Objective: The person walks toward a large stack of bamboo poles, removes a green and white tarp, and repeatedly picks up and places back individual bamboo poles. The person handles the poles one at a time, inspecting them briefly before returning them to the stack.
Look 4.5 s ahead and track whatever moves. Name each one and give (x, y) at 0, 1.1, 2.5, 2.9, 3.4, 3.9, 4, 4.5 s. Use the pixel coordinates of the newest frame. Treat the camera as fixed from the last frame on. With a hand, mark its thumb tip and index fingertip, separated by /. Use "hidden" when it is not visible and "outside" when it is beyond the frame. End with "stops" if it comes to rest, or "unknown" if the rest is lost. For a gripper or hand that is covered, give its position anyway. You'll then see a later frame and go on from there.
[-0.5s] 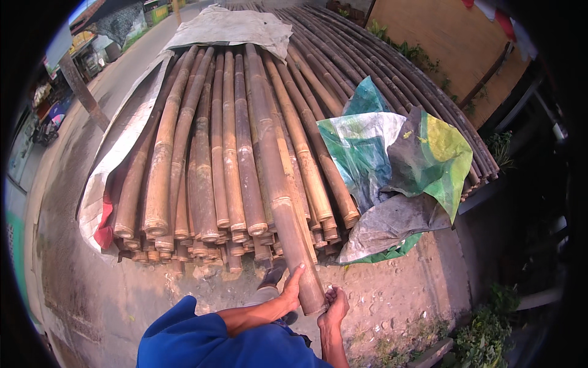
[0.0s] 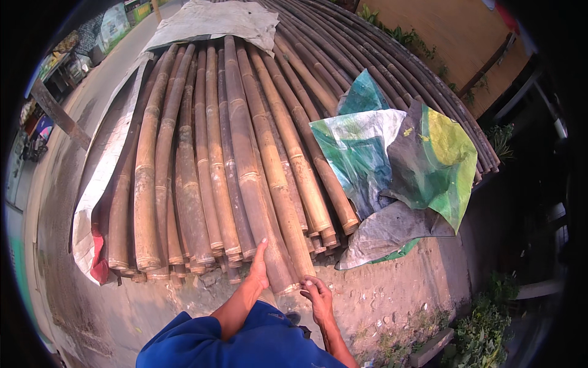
dark brown bamboo pole: (248, 158) (244, 132) (243, 116) stops
light tan speckled bamboo pole: (275, 173) (270, 154) (315, 181) (354, 204) (407, 197) (495, 192) (507, 183) (523, 141)
left hand: (262, 237)/(281, 245) (280, 209)/(275, 205) (340, 261)/(347, 264) (384, 282)/(395, 286) (441, 288)/(455, 287) (518, 277)/(526, 263) (532, 269)/(537, 255) (558, 249)/(557, 226)
right hand: (308, 282)/(304, 278) (308, 254)/(309, 265) (363, 327)/(362, 325) (395, 345)/(392, 341) (421, 347)/(422, 336) (507, 355)/(523, 327) (520, 350)/(534, 322) unknown

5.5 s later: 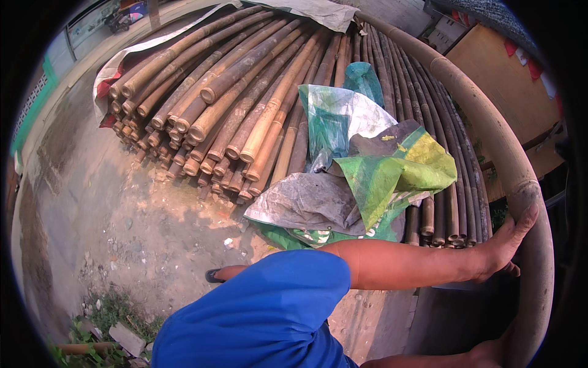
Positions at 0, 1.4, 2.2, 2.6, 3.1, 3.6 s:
light tan speckled bamboo pole: (487, 120) (369, 166) (361, 151) (434, 162) (469, 182) (446, 205)
left hand: (528, 205)/(525, 211) (372, 233)/(377, 244) (349, 210)/(375, 244) (446, 225)/(452, 248) (483, 235)/(474, 247) (440, 192)/(435, 198)

